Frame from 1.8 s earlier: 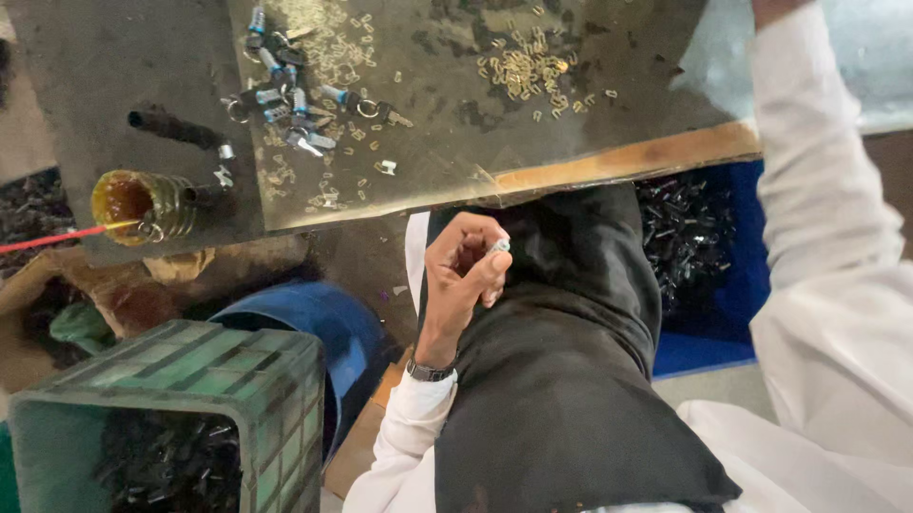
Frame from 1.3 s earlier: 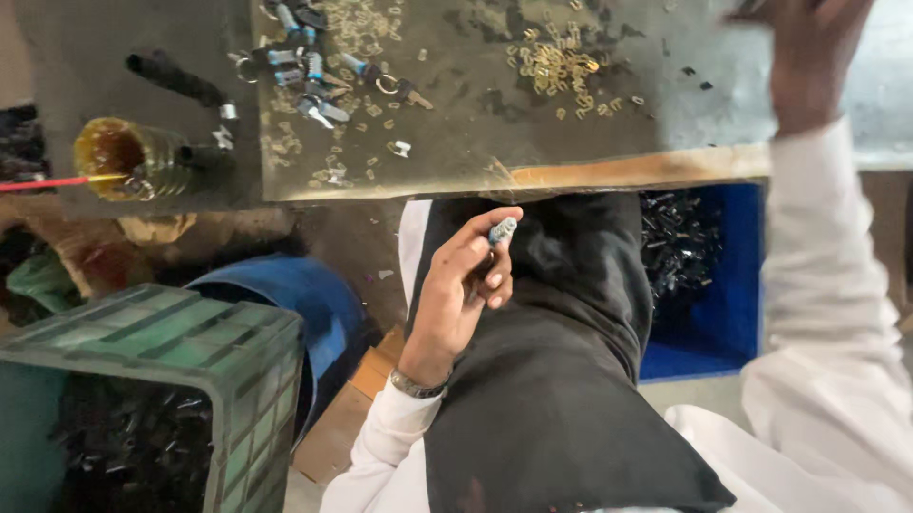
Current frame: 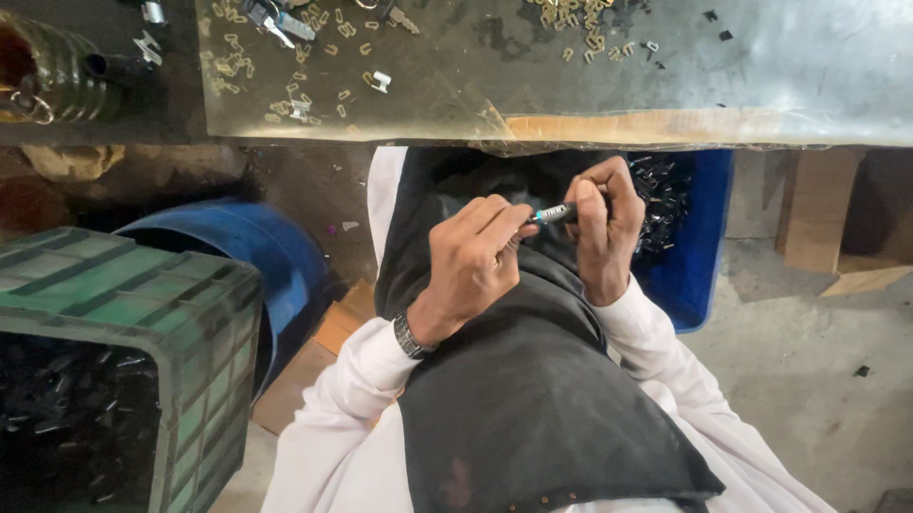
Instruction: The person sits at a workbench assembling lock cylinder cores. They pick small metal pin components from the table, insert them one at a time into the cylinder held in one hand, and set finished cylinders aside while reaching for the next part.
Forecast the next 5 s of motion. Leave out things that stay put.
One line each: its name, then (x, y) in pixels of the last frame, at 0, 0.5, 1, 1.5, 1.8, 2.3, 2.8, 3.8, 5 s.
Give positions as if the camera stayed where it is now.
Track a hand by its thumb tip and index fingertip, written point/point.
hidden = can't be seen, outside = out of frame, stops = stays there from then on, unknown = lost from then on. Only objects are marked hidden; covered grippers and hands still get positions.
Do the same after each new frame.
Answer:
silver and blue lock core with key: outside outside outside outside outside (478, 5) (552, 223) (585, 198) (571, 213)
left hand: (524, 223)/(525, 212) (542, 245)/(557, 225) (524, 197)/(523, 176) (458, 134)/(459, 107) (357, 29)/outside (478, 47)/(469, 18) (533, 163)/(533, 112) (547, 192)/(548, 184) (559, 214)/(560, 200)
right hand: (587, 180)/(584, 194) (571, 197)/(573, 214) (767, 231)/(786, 221) (640, 202)/(675, 163) (557, 239)/(572, 196) (575, 216)/(582, 189) (547, 236)/(530, 234) (572, 218)/(573, 196) (584, 224)/(570, 216)

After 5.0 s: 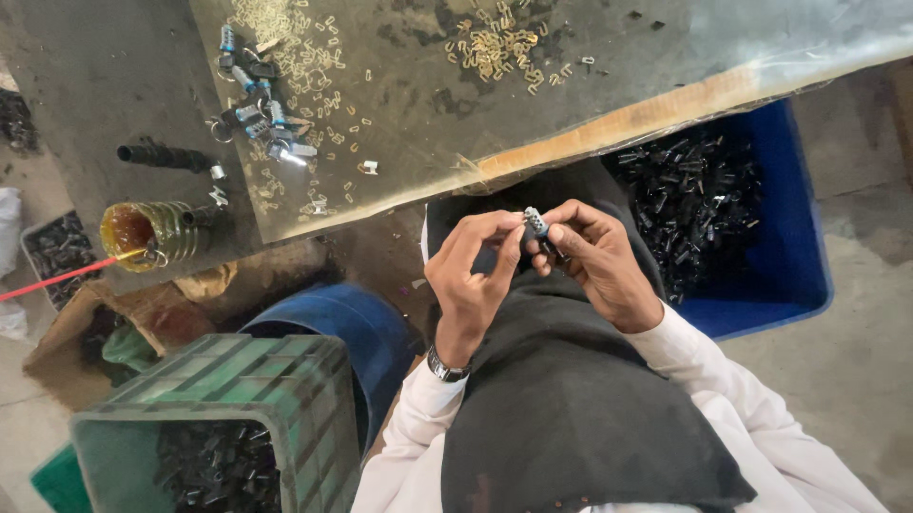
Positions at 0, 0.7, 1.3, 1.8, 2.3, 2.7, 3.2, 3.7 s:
silver and blue lock core with key: (536, 224) (492, 239) (482, 251) (471, 224) (501, 233) (513, 240) (523, 250) (524, 261)
black cylindrical lock housing: hidden hidden hidden (668, 19) (563, 229) (552, 235) (560, 248) (555, 256)
left hand: (518, 228)/(511, 216) (495, 242)/(496, 229) (486, 253)/(487, 243) (458, 232)/(482, 206) (491, 246)/(510, 248) (503, 252)/(510, 253) (513, 261)/(519, 261) (516, 271)/(518, 265)
right hand: (557, 230)/(544, 226) (559, 194)/(561, 171) unknown

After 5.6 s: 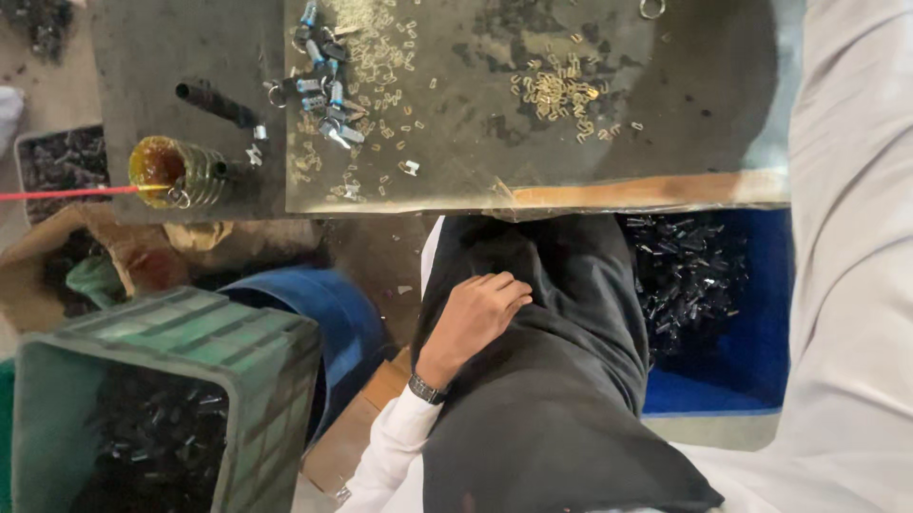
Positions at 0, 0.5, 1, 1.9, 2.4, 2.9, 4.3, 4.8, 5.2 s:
silver and blue lock core with key: hidden hidden hidden hidden (428, 131) (540, 239) (607, 295) (603, 282) (575, 265)
silver and blue lock core with key: hidden hidden hidden hidden (439, 173) hidden hidden hidden (543, 285)
black cylindrical lock housing: hidden hidden (704, 64) (708, 112) stops
black cylindrical lock housing: hidden hidden (700, 44) (700, 98) stops
black cylindrical lock housing: hidden hidden (674, 52) (675, 92) stops
left hand: (528, 302)/(523, 295) (543, 306)/(538, 299) (527, 324)/(524, 317) (320, 191)/(304, 151) (428, 142)/(418, 122) (543, 249)/(535, 229) (527, 247)/(521, 234) (566, 237)/(559, 184) (503, 271)/(508, 261)

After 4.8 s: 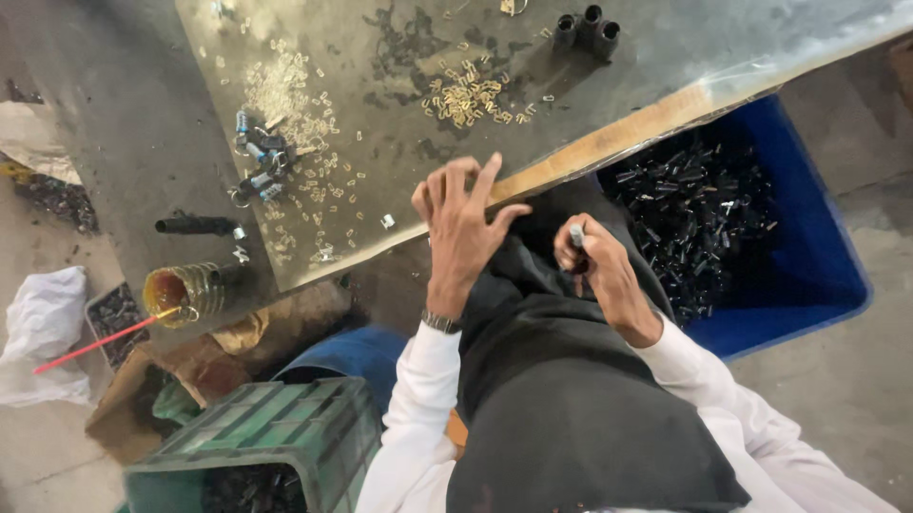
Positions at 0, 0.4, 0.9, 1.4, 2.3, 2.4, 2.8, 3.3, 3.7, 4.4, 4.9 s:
silver and blue lock core with key: (576, 235) (542, 229) (526, 251) (515, 256) (486, 281) (487, 282) (495, 249) (484, 262) (524, 268) (551, 260) hidden
silver and blue lock core with key: hidden (520, 259) hidden hidden hidden hidden (502, 316) hidden hidden hidden hidden
black cylindrical lock housing: (606, 38) (606, 38) (606, 38) (606, 38) (606, 38) (606, 38) (635, 53) (619, 188) (595, 234) (572, 251) (572, 258)
left hand: (523, 206)/(495, 160) (476, 259)/(474, 248) (496, 255)/(495, 248) (498, 257)/(490, 249) (487, 285)/(491, 275) (488, 285)/(493, 275) (483, 257)/(507, 235) (479, 284)/(505, 282) (517, 282)/(529, 284) (539, 273)/(533, 265) (553, 283)/(555, 266)
right hand: (585, 235)/(562, 242) (549, 239)/(540, 229) (537, 264)/(528, 257) (525, 270)/(517, 266) (590, 96)/(619, 61) (597, 67)/(631, 34) (614, 69)/(649, 48) (612, 214)/(623, 174) (620, 206)/(608, 212) (585, 216)/(587, 225) (560, 234)/(578, 245)

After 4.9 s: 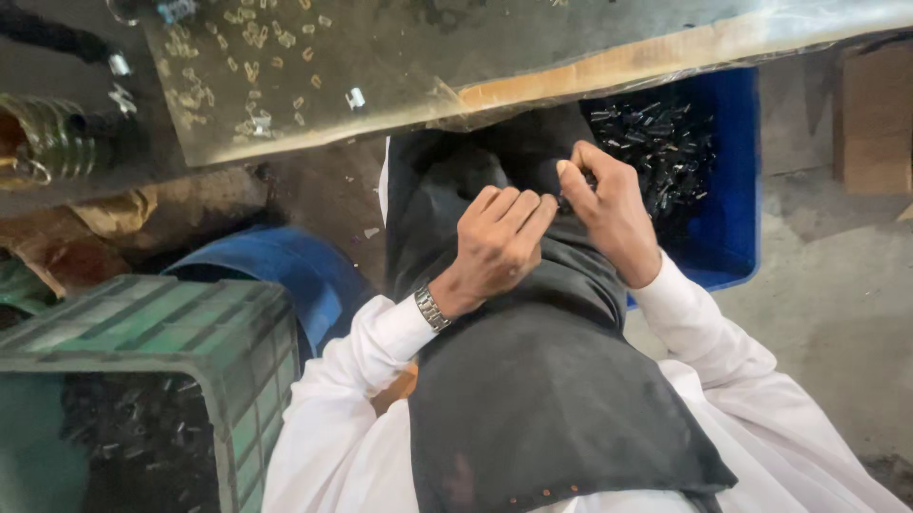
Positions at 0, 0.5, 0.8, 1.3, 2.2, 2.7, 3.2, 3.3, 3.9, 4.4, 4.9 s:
silver and blue lock core with key: hidden (510, 197) (499, 184) (590, 183) (532, 190) (511, 200) (548, 173) (553, 173) (566, 155) (564, 164) (520, 180)
black cylindrical lock housing: (571, 192) (447, 136) (403, 144) hidden hidden hidden hidden hidden hidden hidden hidden
left hand: (542, 217)/(552, 198) (476, 173)/(496, 163) (439, 172)/(458, 151) (498, 207)/(507, 196) (523, 197)/(521, 174) (519, 211)/(515, 184) (537, 148)/(543, 105) (530, 82)/(552, 37) (528, 90)/(524, 31) (480, 151)/(474, 137) (492, 181)/(492, 165)
right hand: (561, 162)/(576, 179) (512, 223)/(515, 165) (502, 210)/(505, 173) (577, 194)/(592, 167) (528, 201)/(552, 163) (531, 211)/(543, 188) (563, 178)/(540, 170) (571, 170)/(543, 165) (579, 167)/(559, 157) (572, 179)/(562, 170) (531, 196)/(526, 189)

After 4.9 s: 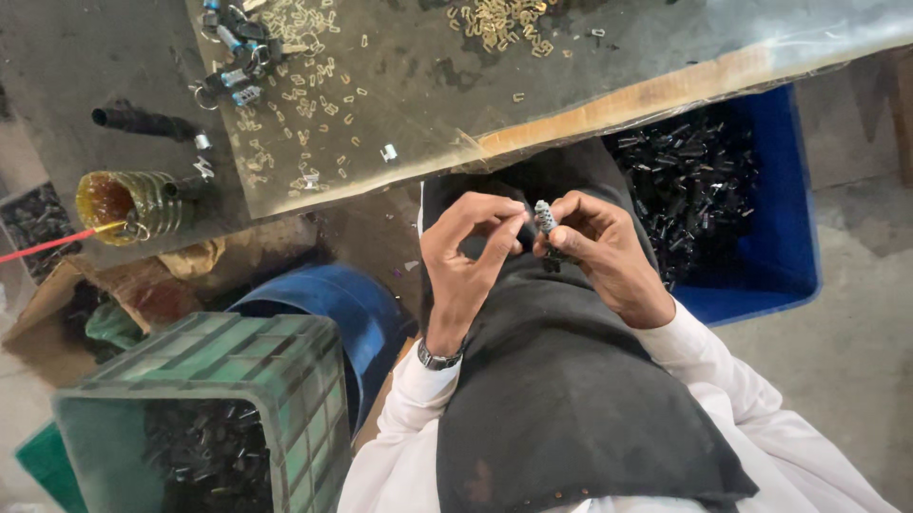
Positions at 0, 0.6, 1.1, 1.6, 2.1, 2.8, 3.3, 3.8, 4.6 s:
silver and blue lock core with key: (544, 217) (544, 219) (547, 239) (497, 230) (500, 231) (519, 229) (531, 233) (548, 235) hidden
black cylindrical lock housing: hidden hidden hidden outside outside (649, 167) (611, 219) (576, 235) (653, 235)
left hand: (517, 220)/(515, 207) (533, 224)/(528, 214) (545, 244)/(551, 221) (495, 231)/(504, 225) (501, 235)/(512, 227) (512, 247)/(544, 209) (523, 252)/(538, 258) (537, 248)/(538, 248) (613, 263)/(603, 215)
right hand: (555, 231)/(550, 224) (551, 238)/(551, 230) (550, 259)/(556, 251) (670, 13)/outside outside (669, 171)/(646, 162) (638, 189)/(624, 191) (598, 201)/(597, 209) (668, 199)/(673, 219)

